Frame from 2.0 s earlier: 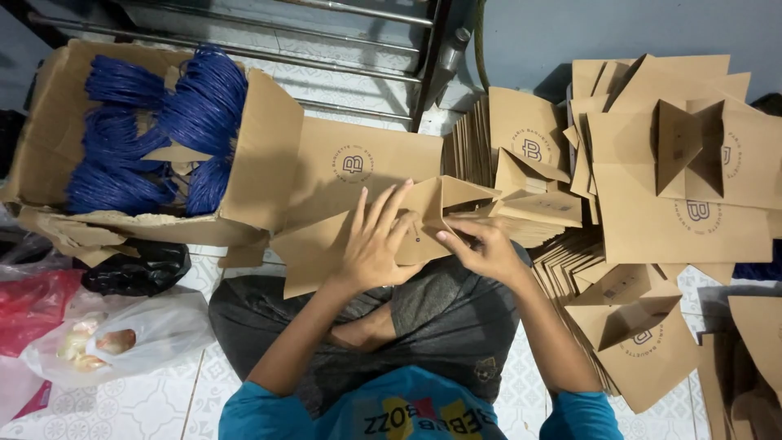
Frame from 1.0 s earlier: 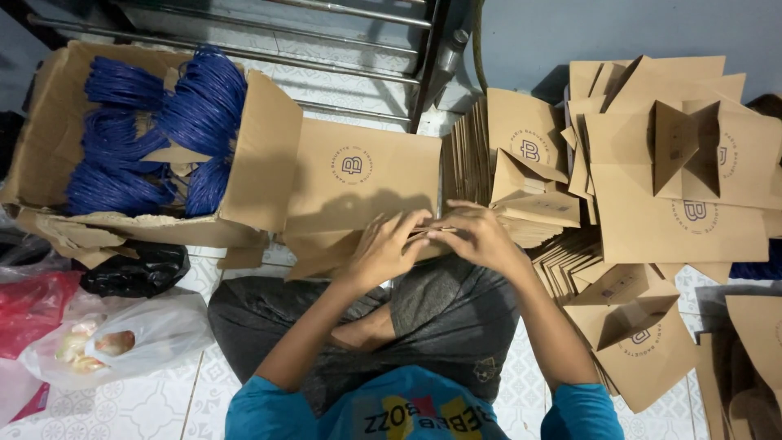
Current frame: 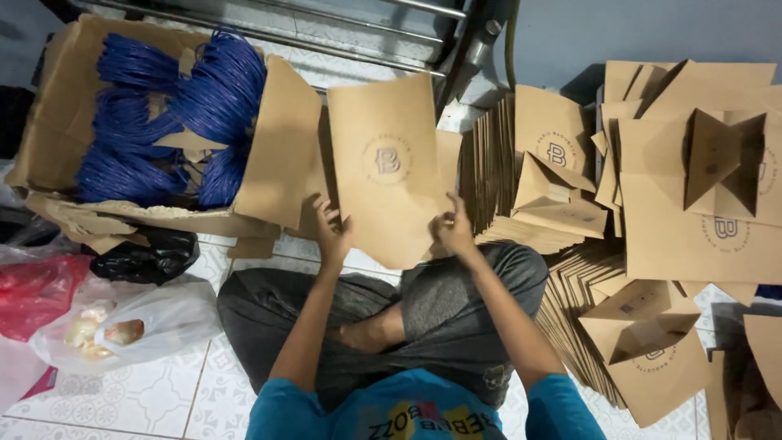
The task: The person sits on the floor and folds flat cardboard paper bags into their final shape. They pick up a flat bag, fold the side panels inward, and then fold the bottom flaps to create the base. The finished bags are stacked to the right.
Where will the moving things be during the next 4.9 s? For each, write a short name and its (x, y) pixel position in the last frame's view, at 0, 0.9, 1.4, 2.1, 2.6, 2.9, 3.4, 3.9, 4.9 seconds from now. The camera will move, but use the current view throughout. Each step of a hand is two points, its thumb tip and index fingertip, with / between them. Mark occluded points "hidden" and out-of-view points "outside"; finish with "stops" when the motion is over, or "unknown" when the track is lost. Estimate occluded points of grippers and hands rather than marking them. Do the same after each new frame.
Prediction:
brown paper bag with logo: (387, 171) (377, 199) (379, 199) (376, 204) (374, 203) (372, 205) (371, 209) (368, 206) (363, 207)
left hand: (351, 214)/(326, 198) (355, 272)/(370, 236) (356, 268)/(358, 239) (357, 225)/(358, 215) (364, 229)/(361, 216) (365, 228)/(358, 216) (393, 227)/(354, 207) (345, 221)/(347, 216) (331, 227)/(332, 220)
right hand: (438, 220)/(448, 193) (416, 261)/(386, 234) (414, 223)/(409, 217) (408, 222)/(398, 197) (387, 225)/(395, 193) (366, 234)/(385, 194) (386, 218)/(381, 181) (387, 217)/(385, 209) (389, 214)/(388, 210)

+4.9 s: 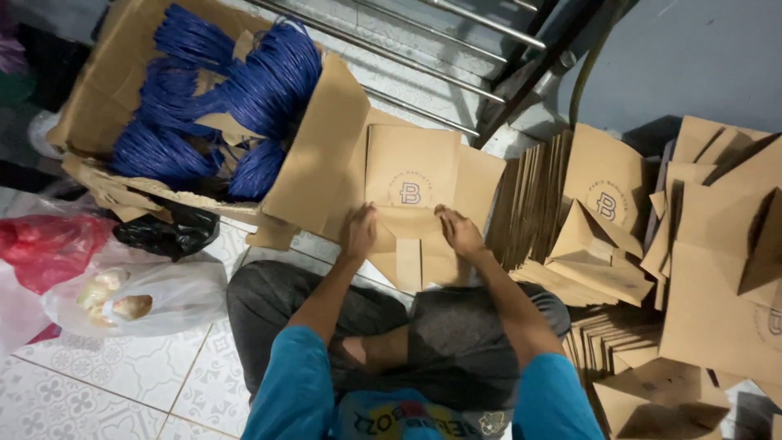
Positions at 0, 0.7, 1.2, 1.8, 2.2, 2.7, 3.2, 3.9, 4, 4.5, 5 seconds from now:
brown paper bag with logo: (412, 202) (412, 199) (421, 187) (425, 178) (430, 180) (431, 180) (433, 180) (430, 185) (429, 185) (427, 193) (420, 196)
left hand: (376, 216)/(377, 209) (396, 232)/(391, 219) (396, 256)/(400, 232) (401, 228)/(400, 211) (396, 237)/(397, 230) (402, 245)/(386, 237) (399, 242)/(400, 230) (385, 247)/(396, 234) (383, 249)/(400, 232) (401, 241)/(402, 237) (389, 249)/(410, 229)
right hand: (438, 215)/(437, 210) (411, 253)/(425, 226) (437, 266)/(440, 238) (441, 231)/(448, 212) (431, 240)/(443, 215) (441, 245)/(439, 234) (421, 242)/(440, 194) (447, 254)/(440, 209) (451, 255)/(442, 212) (441, 241)/(445, 231) (432, 239)/(460, 220)

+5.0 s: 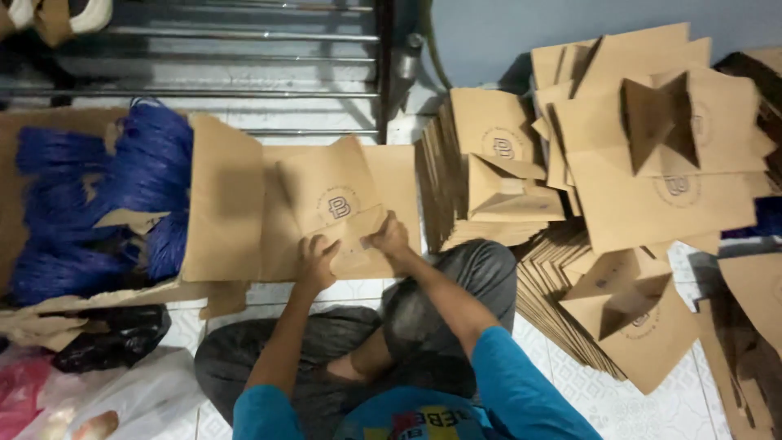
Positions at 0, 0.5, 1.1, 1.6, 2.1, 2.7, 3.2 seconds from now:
brown paper bag with logo: (338, 208) (432, 153) (651, 69) (528, 103) (533, 104) (521, 114) (524, 107)
left hand: (332, 268)/(343, 241) (358, 196)/(368, 188) (500, 170)/(493, 162) (501, 189)/(468, 121) (510, 175)/(486, 129) (510, 180)/(491, 141) (489, 163)/(476, 130)
right hand: (364, 242)/(383, 214) (476, 209)/(505, 160) (564, 154)/(567, 139) (534, 154)/(566, 151) (534, 164)/(560, 148) (535, 161)/(552, 152) (548, 164)/(567, 167)

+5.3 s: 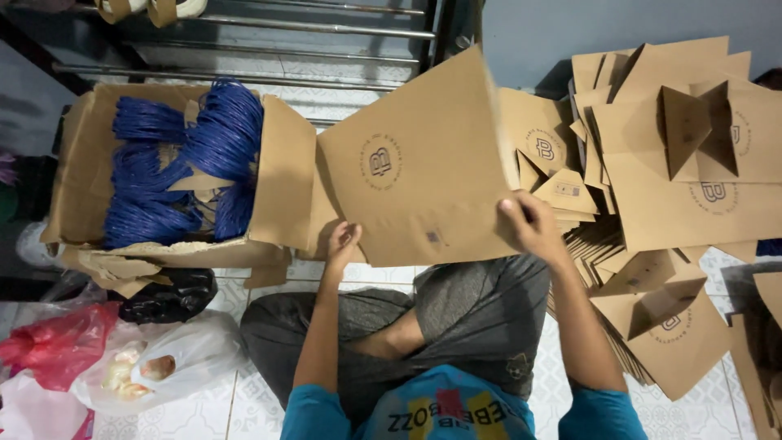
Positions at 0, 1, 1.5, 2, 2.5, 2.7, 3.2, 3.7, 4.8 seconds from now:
brown paper bag with logo: (415, 171) (422, 148) (398, 141) (398, 146) (389, 189) (386, 190) (389, 208) (409, 218) (408, 223)
left hand: (363, 223)/(349, 218) (306, 210)/(285, 215) (313, 210)/(292, 215) (316, 212)/(282, 209) (321, 212)/(292, 209) (321, 212)/(293, 209) (376, 225)/(383, 214) (375, 221)/(390, 219) (332, 226)/(333, 222)
right hand: (500, 205)/(498, 207) (520, 176)/(548, 172) (497, 182)/(521, 171) (475, 206)/(514, 153) (389, 264)/(385, 211) (374, 247)/(373, 223) (391, 231)/(383, 219) (417, 233)/(420, 229) (513, 251)/(504, 247)

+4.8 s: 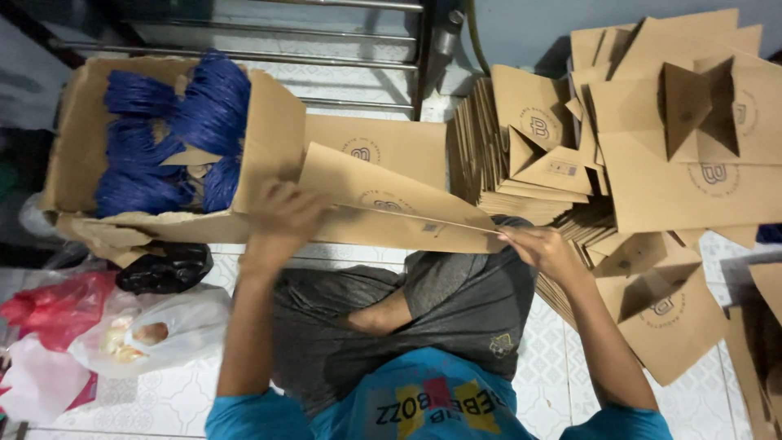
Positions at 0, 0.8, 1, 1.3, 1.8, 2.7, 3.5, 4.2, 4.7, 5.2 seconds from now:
brown paper bag with logo: (403, 210) (433, 100) (380, 122) (358, 167) (354, 194) (380, 206) (392, 225) (394, 232) (365, 236) (421, 174)
left hand: (325, 212)/(327, 208) (343, 242)/(356, 197) (327, 200)/(350, 173) (332, 213)/(334, 197) (316, 227)/(309, 209) (373, 231)/(384, 223) (381, 216)/(386, 228) (317, 204)/(303, 207) (309, 212)/(305, 209) (283, 217)/(268, 202)
right hand: (509, 241)/(500, 236) (504, 182)/(525, 208) (388, 260)/(395, 264) (377, 275)/(391, 244) (440, 219)/(432, 186) (404, 236)/(407, 215) (427, 234)/(433, 236) (520, 239)/(513, 234) (436, 229)/(432, 228) (541, 177)/(531, 184)

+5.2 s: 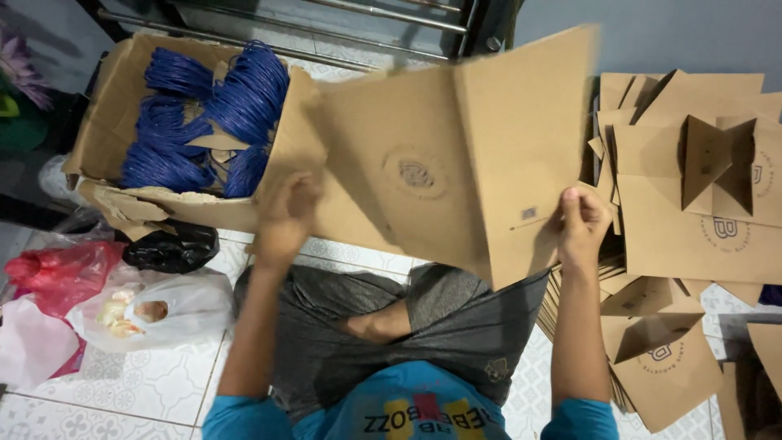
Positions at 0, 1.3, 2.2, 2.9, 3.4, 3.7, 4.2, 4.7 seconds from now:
brown paper bag with logo: (452, 171) (405, 190) (384, 183) (383, 178) stops
left hand: (320, 189)/(308, 173) (376, 264)/(362, 249) (306, 212)/(299, 210) (324, 219)/(293, 215) (367, 228)/(357, 205) (372, 233)/(362, 208) (370, 237)/(366, 211) (374, 243)/(376, 231)
right hand: (569, 188)/(558, 193) (469, 188)/(475, 189) (435, 248)/(439, 248) (392, 223)/(401, 222) (361, 210)/(357, 193) (370, 174)/(375, 155) (367, 154)/(381, 136) (365, 175)/(369, 155)

